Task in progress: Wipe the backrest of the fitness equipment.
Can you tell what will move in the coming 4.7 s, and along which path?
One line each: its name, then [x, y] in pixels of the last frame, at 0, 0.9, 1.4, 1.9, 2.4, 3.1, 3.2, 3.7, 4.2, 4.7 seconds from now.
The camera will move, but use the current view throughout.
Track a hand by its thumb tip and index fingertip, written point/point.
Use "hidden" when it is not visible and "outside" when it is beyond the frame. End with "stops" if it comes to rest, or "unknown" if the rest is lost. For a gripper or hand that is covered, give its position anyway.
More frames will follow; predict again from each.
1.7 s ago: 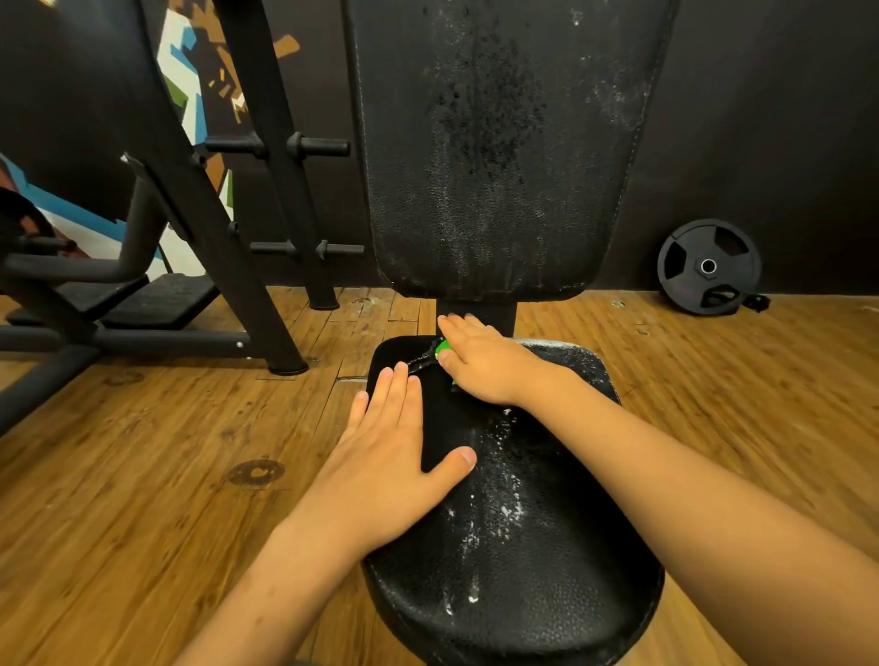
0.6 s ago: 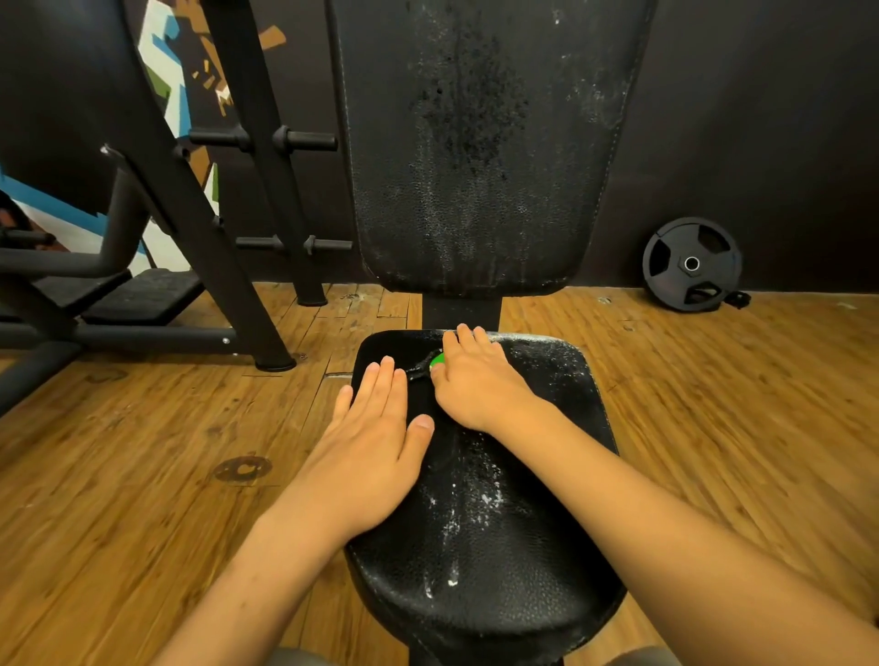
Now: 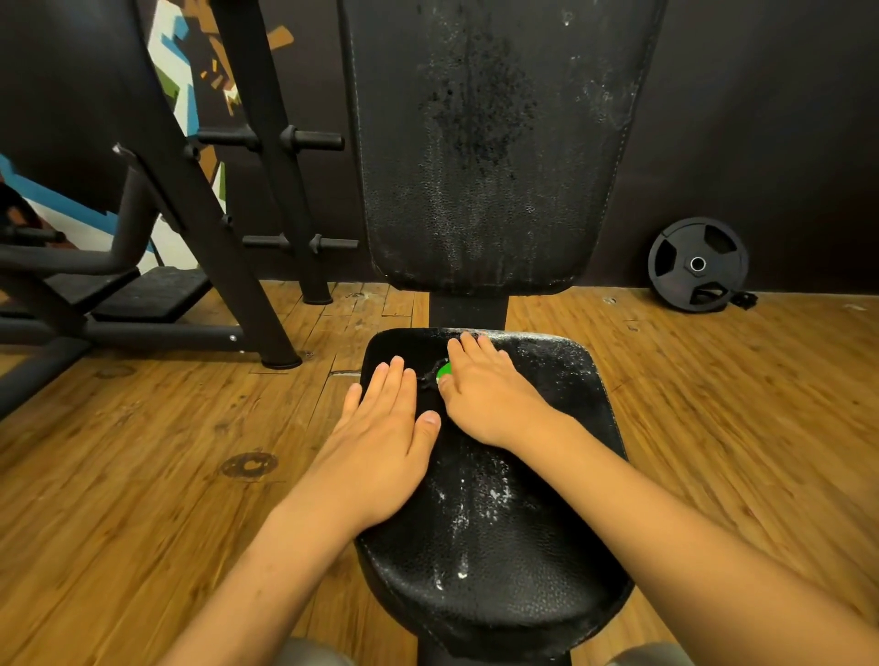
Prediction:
green cleaning cloth with black trim: [445, 373] [447, 393] [448, 413] [451, 436] [450, 469] [446, 459] [448, 457] [478, 424] [474, 364] [474, 348]
left hand: [431, 407]/[411, 358] [430, 403]/[412, 359] [424, 400]/[407, 360] [428, 404]/[411, 364] [438, 402]/[435, 352] [437, 400]/[450, 359] stops
right hand: [444, 374]/[452, 338] [444, 391]/[451, 348] [445, 412]/[459, 362] [448, 437]/[458, 379] [446, 470]/[452, 401] [441, 460]/[451, 394] [442, 456]/[452, 389] [474, 424]/[480, 373] [472, 362]/[476, 327] [476, 347]/[477, 320]

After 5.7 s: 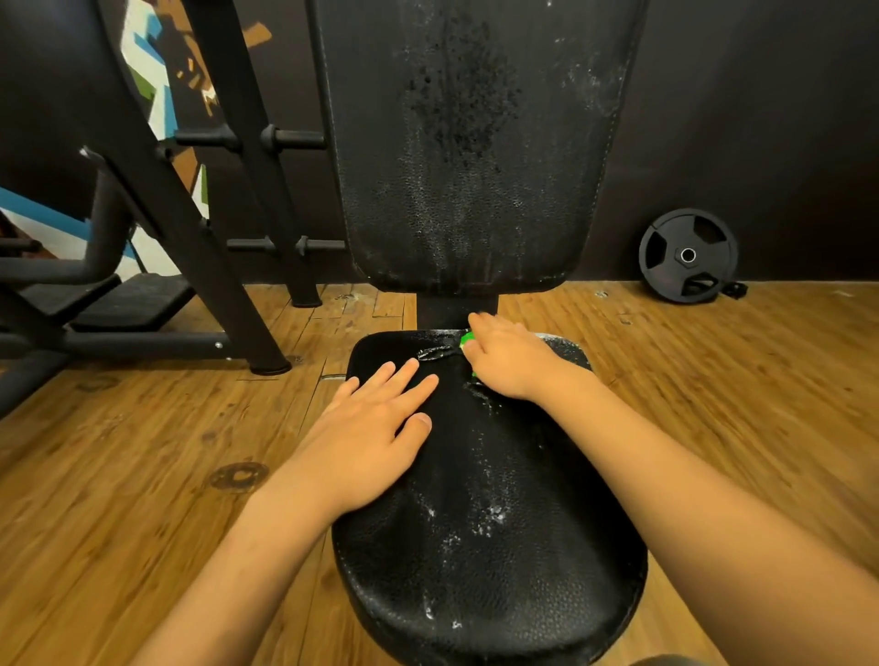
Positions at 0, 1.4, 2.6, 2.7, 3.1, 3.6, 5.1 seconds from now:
green cleaning cloth with black trim: [468, 341] [481, 395] [518, 497] [513, 492] [483, 357] [493, 373] [493, 392]
right hand: [473, 339]/[480, 329] [477, 391]/[475, 351] [499, 493]/[475, 422] [508, 497]/[479, 423] [483, 352]/[478, 323] [493, 367]/[491, 334] [493, 389]/[497, 348]

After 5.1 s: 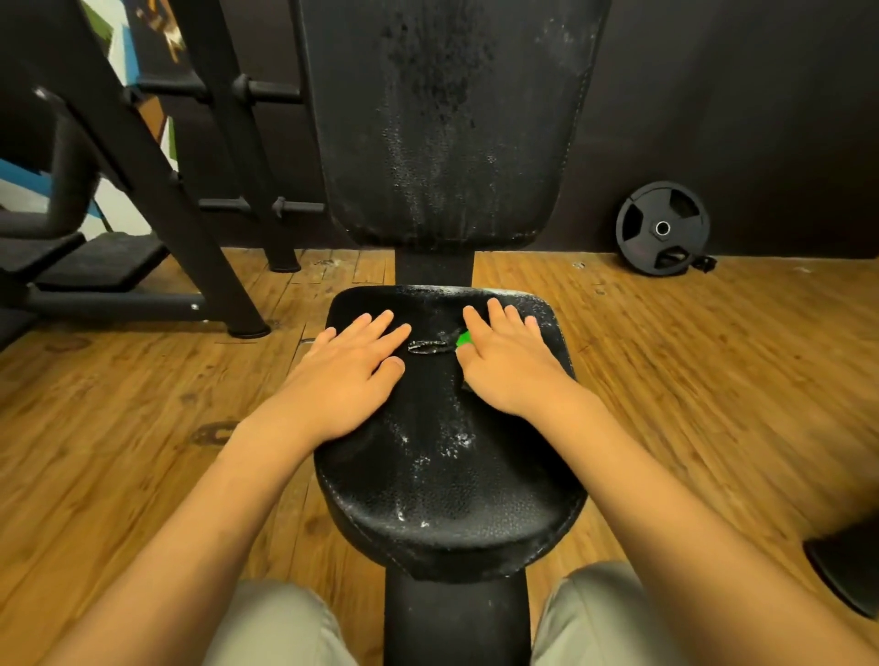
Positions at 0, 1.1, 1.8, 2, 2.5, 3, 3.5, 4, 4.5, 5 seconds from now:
green cleaning cloth with black trim: [464, 342] [487, 361] [490, 329] [492, 345] [495, 321] [495, 306] [497, 301] [504, 303] [487, 302] [496, 316]
right hand: [464, 338]/[470, 302] [485, 356]/[487, 314] [489, 325]/[494, 302] [490, 347]/[493, 308] [497, 318]/[503, 297] [498, 299]/[502, 281] [499, 295]/[504, 287] [504, 300]/[508, 300] [486, 299]/[471, 277] [508, 320]/[473, 296]

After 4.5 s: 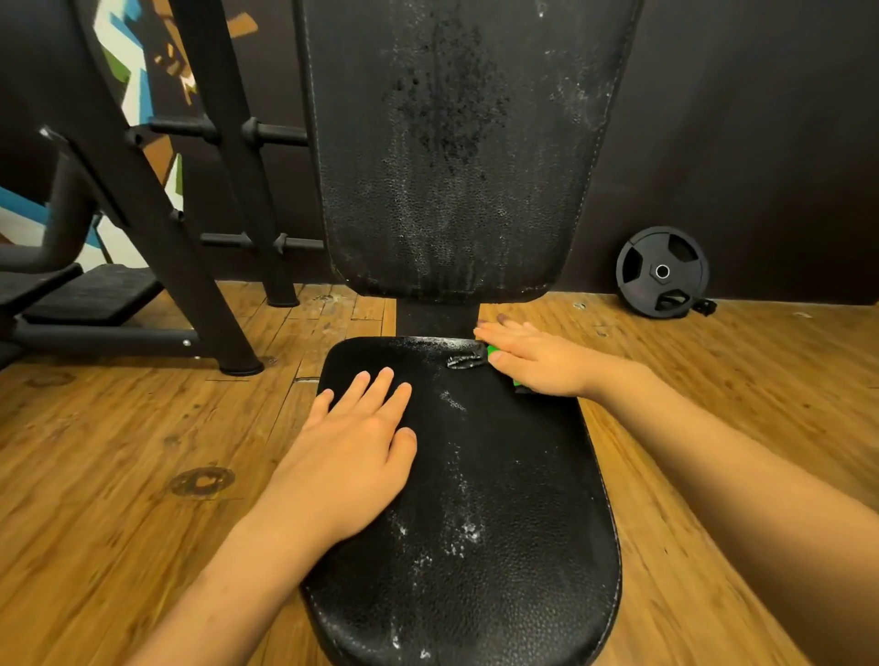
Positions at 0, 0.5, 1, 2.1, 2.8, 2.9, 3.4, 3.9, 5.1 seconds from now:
green cleaning cloth with black trim: [494, 356] [505, 373] [494, 367] [409, 353] [411, 355] [451, 361] [494, 380] [465, 410] [507, 541]
left hand: [411, 417]/[409, 366] [412, 415]/[410, 363] [417, 410]/[412, 357] [412, 414]/[409, 357] [411, 414]/[408, 359] [410, 415]/[407, 360] [410, 416]/[405, 364] [410, 420]/[406, 367] [413, 423]/[424, 382]
right hand: [494, 354]/[478, 328] [518, 378]/[481, 351] [495, 378]/[458, 342] [404, 361]/[375, 330] [407, 364]/[381, 330] [448, 371]/[419, 335] [487, 385]/[469, 345] [452, 430]/[438, 369] [516, 557]/[478, 480]

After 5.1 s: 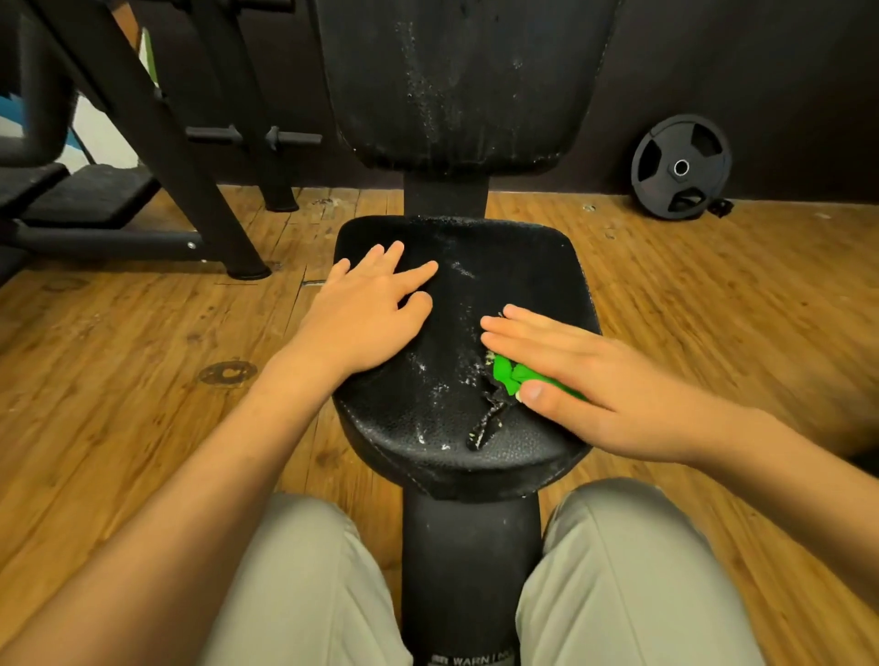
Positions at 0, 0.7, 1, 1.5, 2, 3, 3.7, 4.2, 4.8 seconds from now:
green cleaning cloth with black trim: [514, 375] [516, 424] [491, 454] [452, 466] [474, 429] [622, 47] outside hidden outside
left hand: [427, 288]/[436, 253] [429, 288]/[436, 254] [428, 288]/[435, 256] [425, 289]/[434, 254] [422, 276]/[429, 244] [459, 97]/[470, 41] outside outside outside
right hand: [521, 383]/[488, 331] [520, 424]/[479, 377] [493, 454]/[453, 399] [449, 478]/[408, 414] [469, 435]/[444, 381] [595, 42]/outside outside unknown

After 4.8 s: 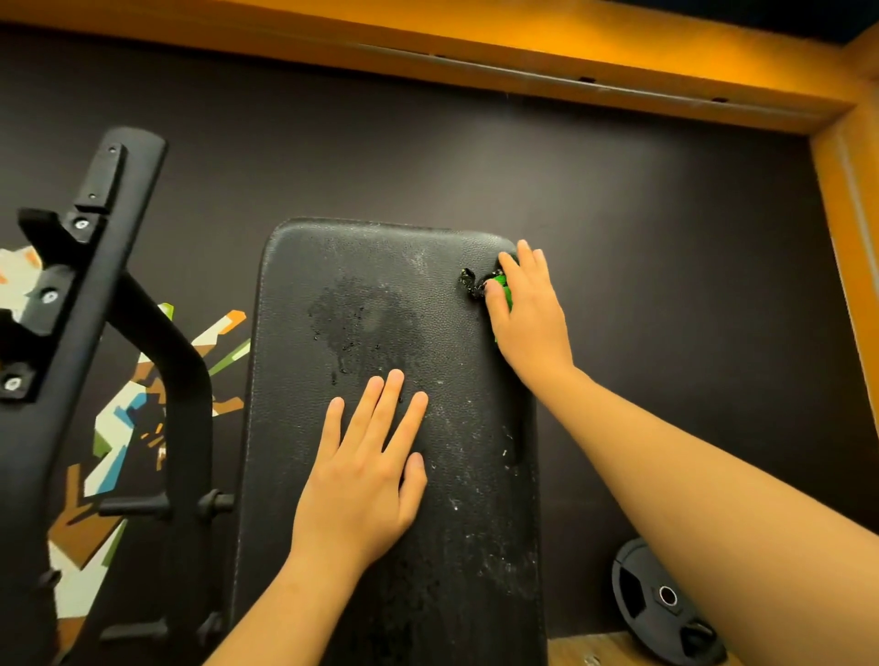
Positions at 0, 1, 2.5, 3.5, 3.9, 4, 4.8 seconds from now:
green cleaning cloth with black trim: [500, 287] [501, 293] [506, 355] [488, 452] [516, 482] stops
right hand: [495, 282]/[502, 260] [505, 300]/[520, 271] [505, 361]/[525, 320] [495, 421]/[511, 376] [505, 490]/[533, 415] [508, 486]/[529, 405] [501, 481]/[525, 403]

